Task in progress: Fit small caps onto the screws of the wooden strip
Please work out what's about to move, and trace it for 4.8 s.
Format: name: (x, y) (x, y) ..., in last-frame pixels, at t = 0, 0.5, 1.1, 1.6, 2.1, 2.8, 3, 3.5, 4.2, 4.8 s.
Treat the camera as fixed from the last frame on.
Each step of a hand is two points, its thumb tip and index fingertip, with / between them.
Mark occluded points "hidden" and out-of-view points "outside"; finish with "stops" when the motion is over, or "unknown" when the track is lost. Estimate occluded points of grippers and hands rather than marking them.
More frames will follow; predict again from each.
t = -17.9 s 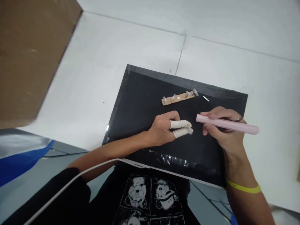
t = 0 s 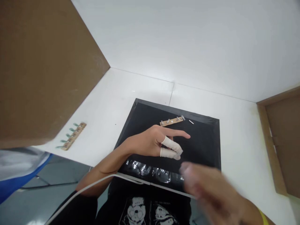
pink nail buffer block: (190, 178) (209, 181) (189, 169) (178, 169) (178, 170) (178, 170) (179, 169) (180, 164) stops
small clear cap: (180, 153) (179, 151) (169, 123) (173, 121) (174, 121) (178, 116) (175, 113) (175, 117) (176, 122) (175, 120)
left hand: (178, 158)/(179, 162) (177, 155)/(179, 158) (169, 124)/(169, 125) (171, 121)/(171, 121) (171, 121)/(172, 123) (175, 118)/(176, 119) (174, 116)/(175, 115) (174, 118)/(176, 118) (174, 121)/(176, 123) (175, 120)/(175, 122)
right hand: (172, 204)/(170, 184) (186, 176)/(169, 175) (185, 159)/(186, 151) (171, 164)/(169, 156) (172, 165)/(170, 160) (172, 165)/(171, 159) (173, 163)/(171, 157) (173, 160)/(173, 152) stops

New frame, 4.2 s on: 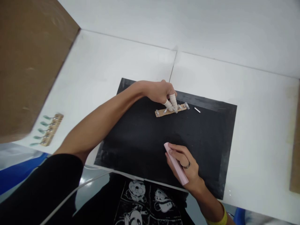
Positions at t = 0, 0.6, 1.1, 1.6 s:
pink nail buffer block: (176, 164) (176, 163) (177, 163) (189, 154)
left hand: (173, 110)/(175, 112) (174, 109)/(175, 111) (151, 104)/(154, 96) (158, 117)/(157, 93)
right hand: (169, 156)/(167, 151) (169, 156)/(168, 151) (169, 156)/(168, 155) (192, 151)/(184, 144)

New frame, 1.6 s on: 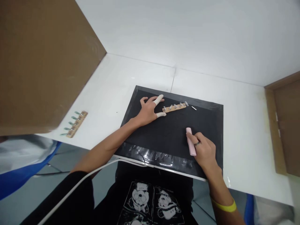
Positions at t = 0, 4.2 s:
pink nail buffer block: (191, 142) (183, 141)
left hand: (164, 114)/(163, 95) (158, 151)/(172, 123)
right hand: (193, 139)/(186, 134) (190, 120)/(176, 120)

